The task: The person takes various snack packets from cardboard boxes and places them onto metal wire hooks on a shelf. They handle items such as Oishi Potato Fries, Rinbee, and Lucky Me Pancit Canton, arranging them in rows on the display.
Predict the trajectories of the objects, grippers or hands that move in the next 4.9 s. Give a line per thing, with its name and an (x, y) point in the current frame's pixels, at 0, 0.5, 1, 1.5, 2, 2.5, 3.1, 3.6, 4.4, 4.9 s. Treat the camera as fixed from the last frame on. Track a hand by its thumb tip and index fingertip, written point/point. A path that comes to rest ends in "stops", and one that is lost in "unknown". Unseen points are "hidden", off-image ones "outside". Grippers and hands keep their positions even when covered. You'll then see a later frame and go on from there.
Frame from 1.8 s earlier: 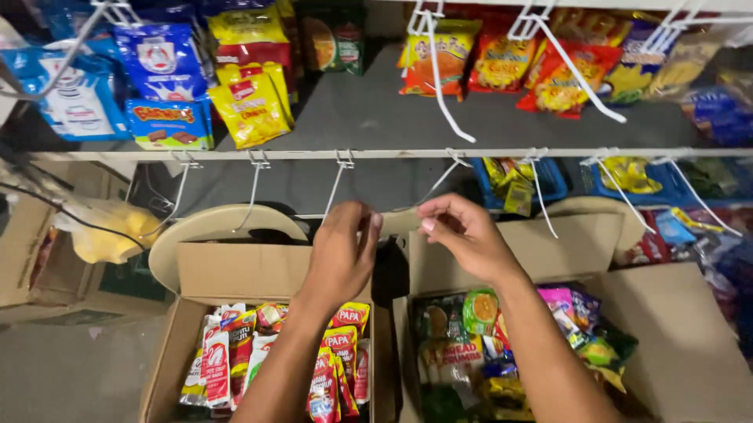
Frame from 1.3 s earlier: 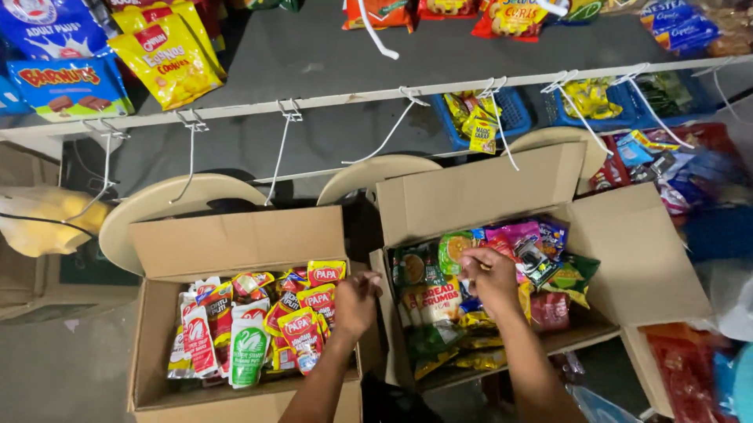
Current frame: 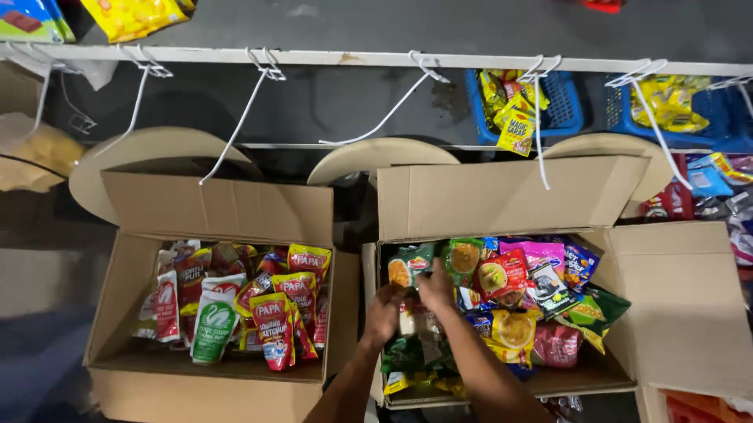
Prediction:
dark green Pancit Canton packet: (411, 267) (455, 236) (487, 255) (429, 269) (147, 179) outside (96, 144) (69, 147) (84, 86) (115, 67)
left hand: (400, 291)/(401, 286) (440, 255)/(437, 234) (456, 283)/(453, 245) (384, 300)/(367, 242) (82, 208)/(124, 174) outside/(2, 87) (32, 133)/(109, 109) (59, 169)/(102, 103) (41, 144)/(52, 67) (42, 159)/(11, 58)
right hand: (418, 273)/(431, 258) (475, 246)/(477, 215) (491, 266)/(501, 227) (446, 295)/(471, 234) (210, 183)/(216, 139) (61, 201)/(15, 133) (142, 115)/(141, 73) outside/(3, 67) (86, 54)/(99, 1) (127, 115)/(137, 18)

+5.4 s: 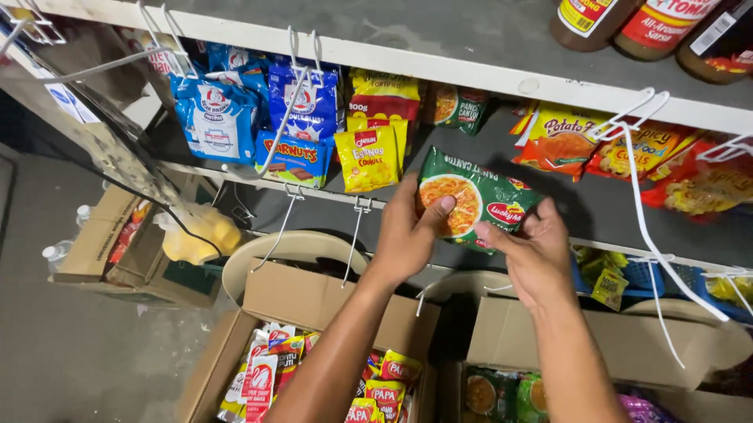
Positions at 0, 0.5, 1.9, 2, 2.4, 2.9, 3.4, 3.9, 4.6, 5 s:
dark green Pancit Canton packet: (475, 202) (478, 133) (461, 96) (463, 92) (451, 107) stops
dark green Pancit Canton packet: (488, 394) (488, 394) (488, 394) (488, 394) (488, 394) (488, 394) (488, 394) (488, 394) (492, 378) (484, 377)
left hand: (450, 198)/(437, 190) (461, 146)/(417, 108) (474, 131)/(445, 91) (477, 132)/(445, 90) (541, 246)/(520, 181) outside/(500, 372) outside/(475, 418) outside (491, 381)/(490, 380) (478, 379)/(481, 381)
right hand: (484, 227)/(507, 185) (479, 147)/(494, 126) (467, 106)/(488, 97) (469, 109)/(495, 97) (521, 199)/(496, 182) (515, 403)/(481, 369) outside outside (499, 395)/(506, 380) (489, 397)/(498, 385)

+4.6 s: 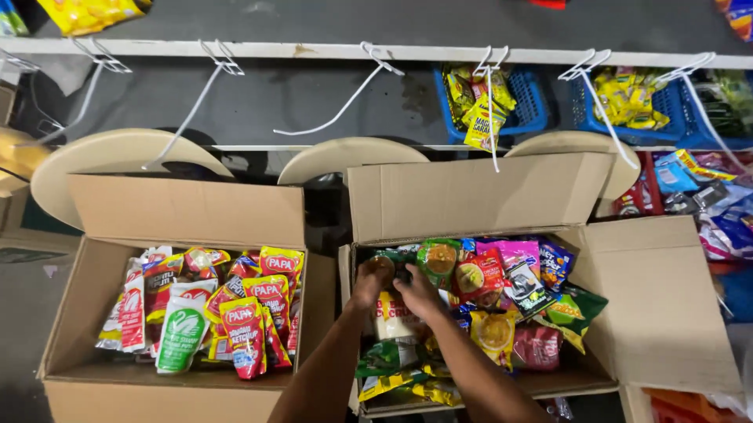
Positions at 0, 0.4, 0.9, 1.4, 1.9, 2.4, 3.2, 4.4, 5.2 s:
dark green Pancit Canton packet: (389, 267) (386, 268) (401, 280) (441, 324) (455, 371) (452, 417) outside hidden hidden
left hand: (388, 269)/(391, 268) (382, 270)/(386, 272) (389, 281)/(389, 275) (429, 346)/(415, 309) (444, 399)/(437, 355) (399, 400)/(434, 410) outside unknown
right hand: (394, 281)/(407, 265) (389, 285)/(402, 272) (412, 279)/(412, 270) (466, 326)/(475, 292) (491, 357)/(488, 320) (514, 421)/(510, 377) outside unknown

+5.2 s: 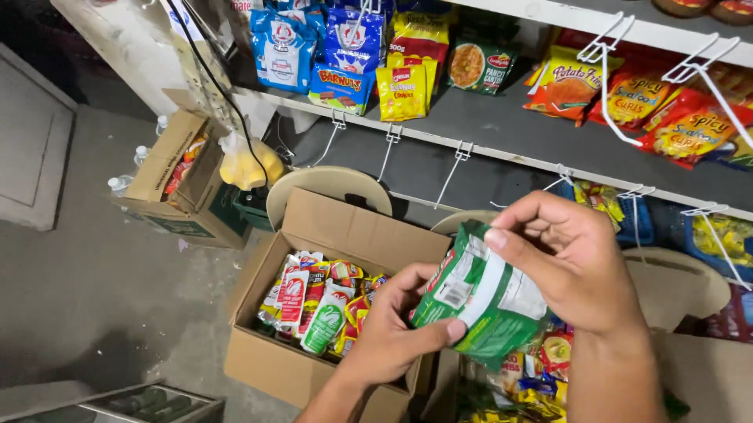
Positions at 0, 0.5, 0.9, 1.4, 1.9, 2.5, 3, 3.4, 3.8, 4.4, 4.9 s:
dark green Pancit Canton packet: (482, 296) (443, 189) (468, 191) (460, 193) (481, 87) (480, 43) (474, 49) (477, 49) (479, 47) (461, 63) (461, 63)
left hand: (451, 325)/(456, 278) (438, 209)/(431, 185) (425, 175)/(410, 146) (428, 174)/(429, 169) (456, 78)/(448, 64) (474, 63)/(454, 17) (466, 68)/(464, 33) (468, 86)/(467, 35) (472, 90)/(464, 35) (522, 234)/(535, 186) (481, 300)/(474, 297)
right hand: (494, 244)/(492, 236) (450, 221)/(443, 165) (460, 197)/(471, 167) (468, 192)/(471, 174) (485, 95)/(500, 77) (494, 61)/(511, 44) (484, 61)/(510, 38) (477, 60)/(486, 29) (482, 56)/(508, 32) (541, 202)/(489, 183) (518, 315)/(513, 304)

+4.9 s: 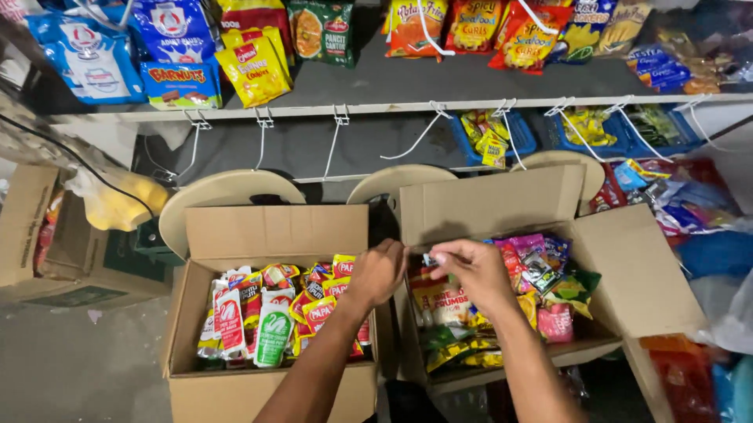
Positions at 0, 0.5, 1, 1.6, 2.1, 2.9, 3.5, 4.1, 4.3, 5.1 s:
light green Pancit Canton packet: (471, 250) (471, 250) (471, 250) (471, 250) (475, 252) (526, 242) (525, 221) (390, 217) (364, 216) (353, 199)
left hand: (409, 255)/(403, 255) (470, 243)/(457, 257) (515, 260)/(503, 239) (467, 259)/(459, 246) (480, 249)/(458, 235) (523, 255)/(515, 242) (506, 227)/(490, 204) (392, 226)/(406, 225) (272, 196)/(312, 182) (333, 220)/(321, 186)
right hand: (440, 254)/(434, 247) (499, 243)/(487, 269) (525, 233)/(488, 247) (485, 265)/(481, 267) (477, 274)/(475, 275) (548, 242)/(539, 231) (602, 216)/(546, 200) (422, 207)/(407, 200) (391, 209)/(380, 195) (354, 136)/(344, 152)

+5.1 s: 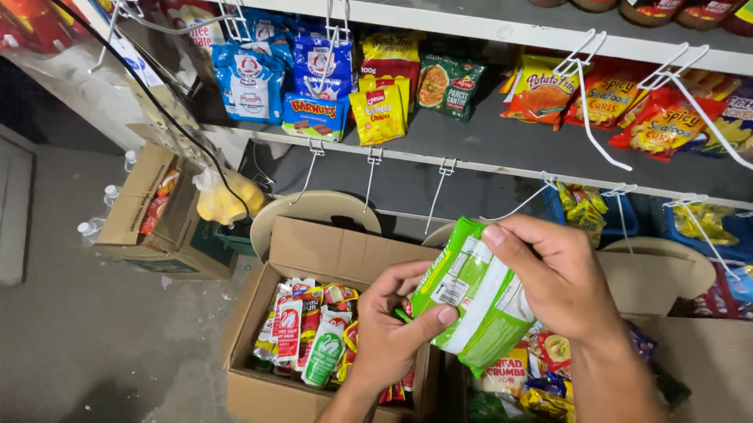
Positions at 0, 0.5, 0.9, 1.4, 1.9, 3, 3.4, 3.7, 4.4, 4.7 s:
light green Pancit Canton packet: (476, 296) (456, 224) (474, 198) (461, 110) (445, 89) (440, 91) (440, 91) (440, 91) (440, 91) hidden
left hand: (450, 311)/(438, 267) (466, 255)/(438, 225) (438, 208)/(411, 172) (436, 113)/(420, 100) (437, 113)/(436, 81) (505, 279)/(499, 228) (512, 362)/(525, 314) (498, 338)/(491, 324) (518, 388)/(506, 378) (496, 388)/(493, 369)
right hand: (493, 236)/(474, 243) (458, 272)/(463, 216) (481, 218)/(479, 181) (467, 121)/(477, 100) (458, 98)/(470, 86) (482, 222)/(441, 219) (513, 299)/(463, 277) (501, 337)/(478, 331) (594, 389)/(579, 383) (599, 382)/(587, 380)

